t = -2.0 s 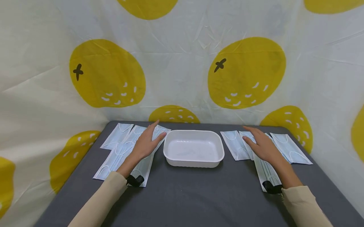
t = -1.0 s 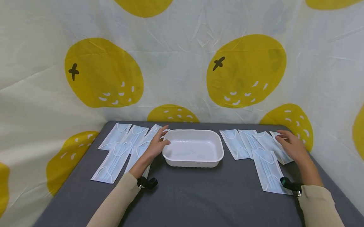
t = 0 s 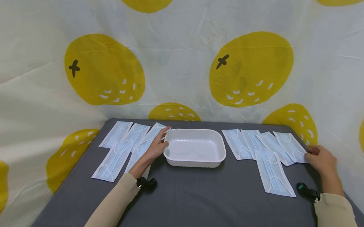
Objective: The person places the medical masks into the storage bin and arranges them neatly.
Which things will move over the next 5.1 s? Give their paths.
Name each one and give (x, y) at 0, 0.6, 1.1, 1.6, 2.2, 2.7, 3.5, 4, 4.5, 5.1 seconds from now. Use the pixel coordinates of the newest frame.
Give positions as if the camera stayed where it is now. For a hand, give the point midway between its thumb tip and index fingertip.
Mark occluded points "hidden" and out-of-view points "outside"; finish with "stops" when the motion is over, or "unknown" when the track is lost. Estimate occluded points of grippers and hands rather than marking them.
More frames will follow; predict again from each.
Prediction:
light blue medical mask: (292, 148) (293, 147) (294, 148) (294, 144) (293, 140) (287, 132) (279, 128) (268, 126) (260, 129) (246, 130)

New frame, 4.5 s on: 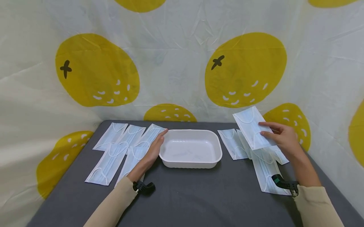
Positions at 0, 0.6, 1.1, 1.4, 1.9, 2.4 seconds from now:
light blue medical mask: (253, 128) (238, 125) (224, 124) (217, 124) (208, 127) (201, 131)
right hand: (265, 128) (249, 124) (233, 123) (226, 123) (217, 125) (210, 128)

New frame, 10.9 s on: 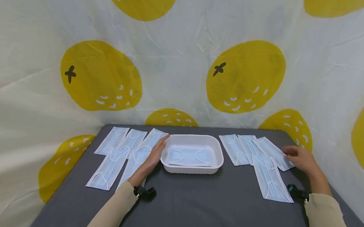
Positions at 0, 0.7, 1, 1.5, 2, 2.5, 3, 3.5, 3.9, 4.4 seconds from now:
light blue medical mask: (275, 153) (279, 155) (279, 157) (281, 160) (285, 161) (285, 157) (284, 155) (285, 154) (283, 153) (276, 147)
right hand: (289, 153) (291, 156) (288, 155) (287, 155) (288, 155) (287, 155) (286, 152) (286, 142) (281, 140) (274, 138)

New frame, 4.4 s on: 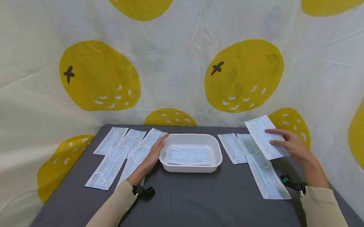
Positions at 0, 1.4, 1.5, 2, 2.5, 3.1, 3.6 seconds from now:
light blue medical mask: (266, 137) (249, 138) (247, 137) (243, 138) (238, 139) (226, 135) (213, 134)
right hand: (272, 136) (254, 136) (253, 136) (248, 137) (244, 137) (232, 134) (220, 133)

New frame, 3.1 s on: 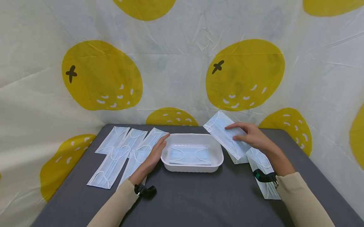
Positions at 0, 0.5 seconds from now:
light blue medical mask: (227, 135) (215, 134)
right hand: (233, 134) (221, 133)

